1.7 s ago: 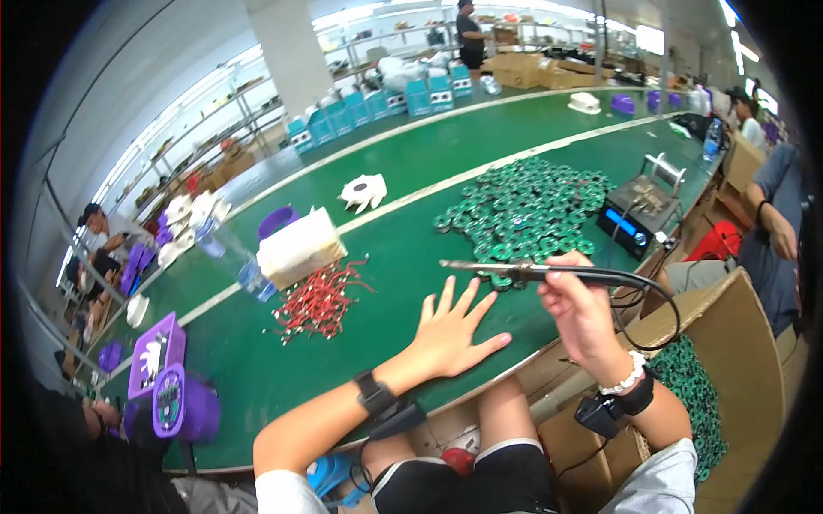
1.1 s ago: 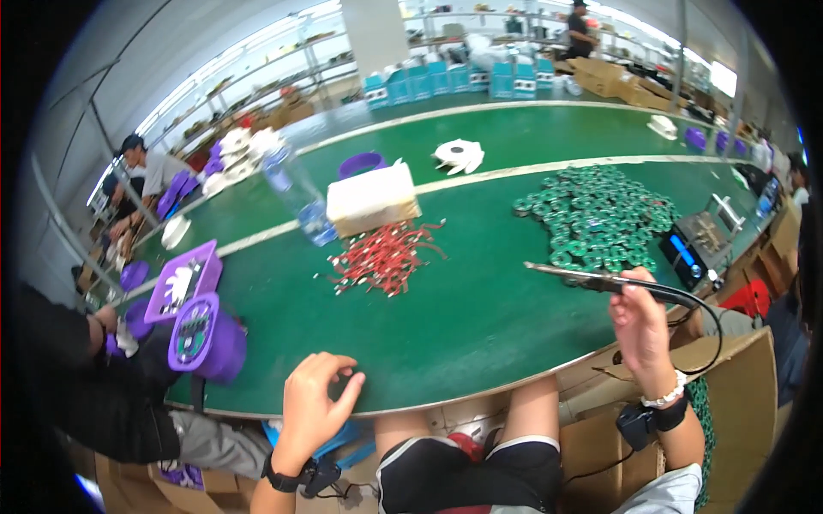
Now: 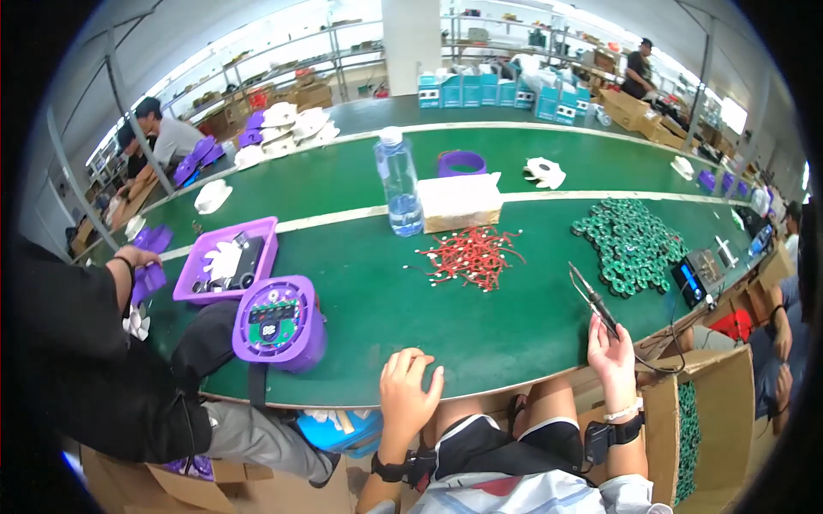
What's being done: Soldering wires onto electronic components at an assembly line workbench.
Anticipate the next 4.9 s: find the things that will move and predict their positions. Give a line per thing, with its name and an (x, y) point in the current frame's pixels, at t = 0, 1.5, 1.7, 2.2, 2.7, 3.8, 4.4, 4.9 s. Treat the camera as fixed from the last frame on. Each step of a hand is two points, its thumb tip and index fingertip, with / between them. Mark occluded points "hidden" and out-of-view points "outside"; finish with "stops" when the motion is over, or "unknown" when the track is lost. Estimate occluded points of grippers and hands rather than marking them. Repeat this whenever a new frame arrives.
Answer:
purple housing with circuit board: (279, 324) (309, 306) (309, 272) (306, 236) (306, 239) (312, 234) stops
left hand: (438, 373)/(429, 365) (344, 340)/(265, 315) (334, 300)/(269, 277) (300, 273)/(266, 267) (309, 260)/(299, 237) (370, 330)/(368, 306) (524, 395)/(527, 379) (470, 425)/(478, 424)
right hand: (617, 322)/(606, 316) (424, 384)/(412, 365) (413, 407)/(398, 390) (572, 364)/(563, 348) (668, 362)/(660, 353) (724, 431)/(721, 427) outside outside

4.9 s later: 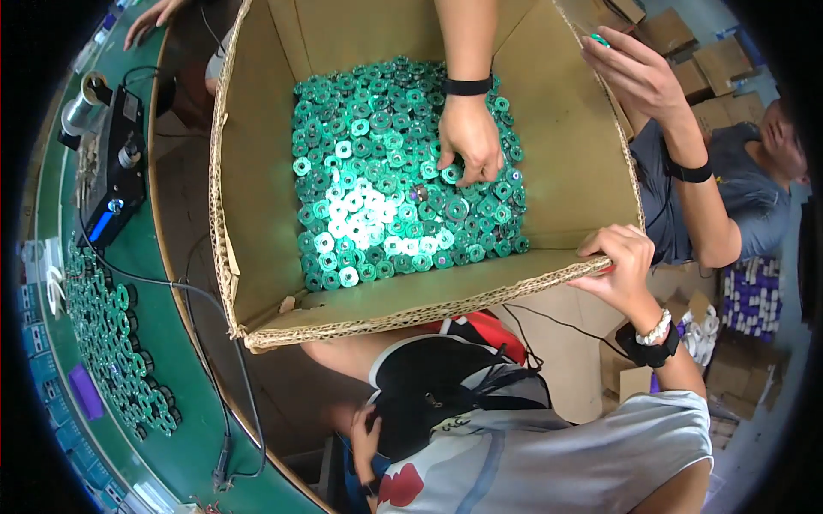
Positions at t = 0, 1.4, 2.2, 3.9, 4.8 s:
left hand: (378, 418)/(374, 407) (452, 457)/(438, 445) (485, 495)/(480, 489) (369, 328)/(336, 280) (574, 205)/(526, 174)
right hand: (563, 279)/(597, 259) (539, 271)/(573, 234) (625, 353)/(614, 318) (637, 267)/(642, 228) (579, 90)/(581, 100)

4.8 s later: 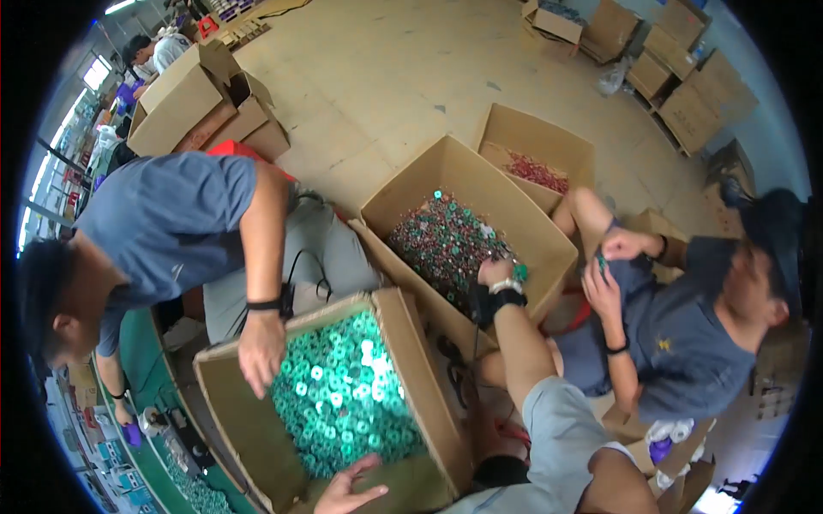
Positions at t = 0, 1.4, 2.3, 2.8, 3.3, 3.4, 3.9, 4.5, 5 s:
bunch of wired green components: hidden hidden (473, 282) (474, 312) outside outside outside stops
left hand: (385, 489)/(375, 458) (412, 363)/(384, 352) (412, 359)/(376, 344) (418, 365)/(385, 357) outside outside outside outside outside
right hand: (486, 259)/(492, 266) (454, 291)/(474, 278) (478, 279)/(476, 280) (489, 311)/(478, 300) outside outside outside outside outside

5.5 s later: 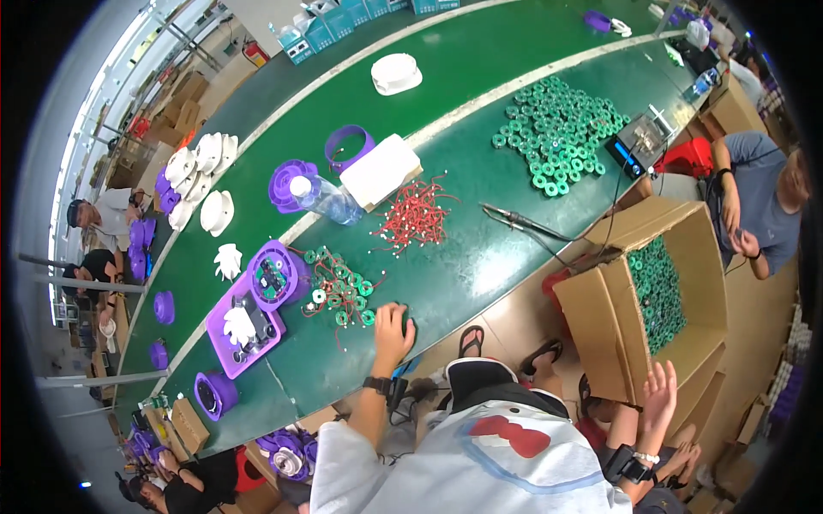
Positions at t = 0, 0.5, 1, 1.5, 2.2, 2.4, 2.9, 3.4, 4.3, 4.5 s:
bunch of wired green components: hidden hidden hidden hidden hidden hidden (624, 364) (635, 379) (704, 397) (716, 399)
left hand: (410, 324)/(408, 312) (484, 319)/(487, 310) (649, 340)/(651, 331) (663, 376)/(661, 355) (710, 278)/(705, 266) (721, 246)/(716, 237) unknown
right hand: (674, 378)/(669, 360) (677, 432)/(677, 419) (668, 418)/(665, 419) (666, 375)/(663, 374) (627, 356)/(634, 364) (626, 354)/(633, 364) (625, 359)/(629, 365) (637, 376)/(639, 376) (705, 406)/(711, 401) (719, 413)/(727, 403)

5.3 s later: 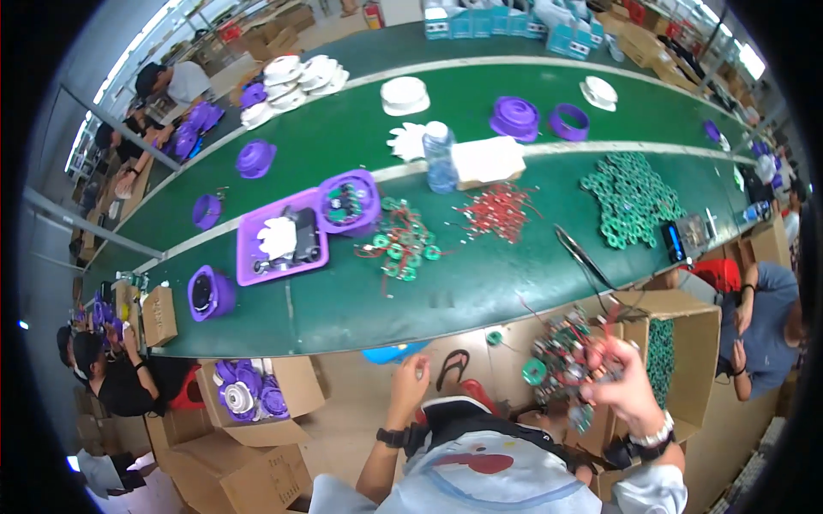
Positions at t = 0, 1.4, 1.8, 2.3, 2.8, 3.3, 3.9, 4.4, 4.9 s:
bunch of wired green components: (572, 364) (395, 261) hidden hidden hidden hidden hidden hidden hidden
bunch of red wires: (496, 212) (496, 212) (485, 218) (479, 224) (503, 233) (567, 243) (589, 210) (548, 265) (518, 268)
left hand: (428, 366)/(426, 360) (404, 314)/(372, 296) (487, 228)/(463, 211) (475, 232)/(461, 225) (479, 229)/(479, 221) (466, 248)/(464, 232) (486, 240)/(484, 249) (426, 217)/(417, 211) (431, 231)/(430, 232)
right hand: (581, 393)/(596, 368) (491, 233)/(491, 207) (486, 246)/(498, 195) (479, 242)/(481, 196) (493, 242)/(501, 218) (554, 246)/(568, 225) (588, 212)/(589, 189) (542, 274)/(545, 249) (523, 271)/(525, 258)

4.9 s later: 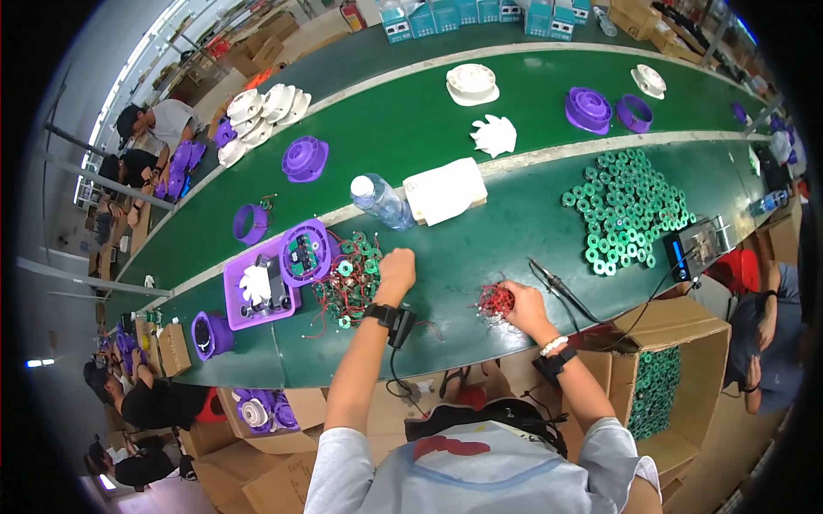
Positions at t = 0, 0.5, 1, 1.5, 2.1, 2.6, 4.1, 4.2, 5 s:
bunch of red wires: (496, 301) (534, 336) (628, 459) outside hidden outside hidden hidden hidden
left hand: (404, 264)/(405, 264) (507, 336)/(506, 333) (574, 412)/(585, 398) (605, 412)/(606, 407) outside outside (406, 455)/(416, 455) (377, 436)/(388, 434) (500, 406)/(497, 400)
right hand: (501, 304)/(503, 291) (515, 338)/(528, 306) (605, 433)/(629, 431) outside unknown

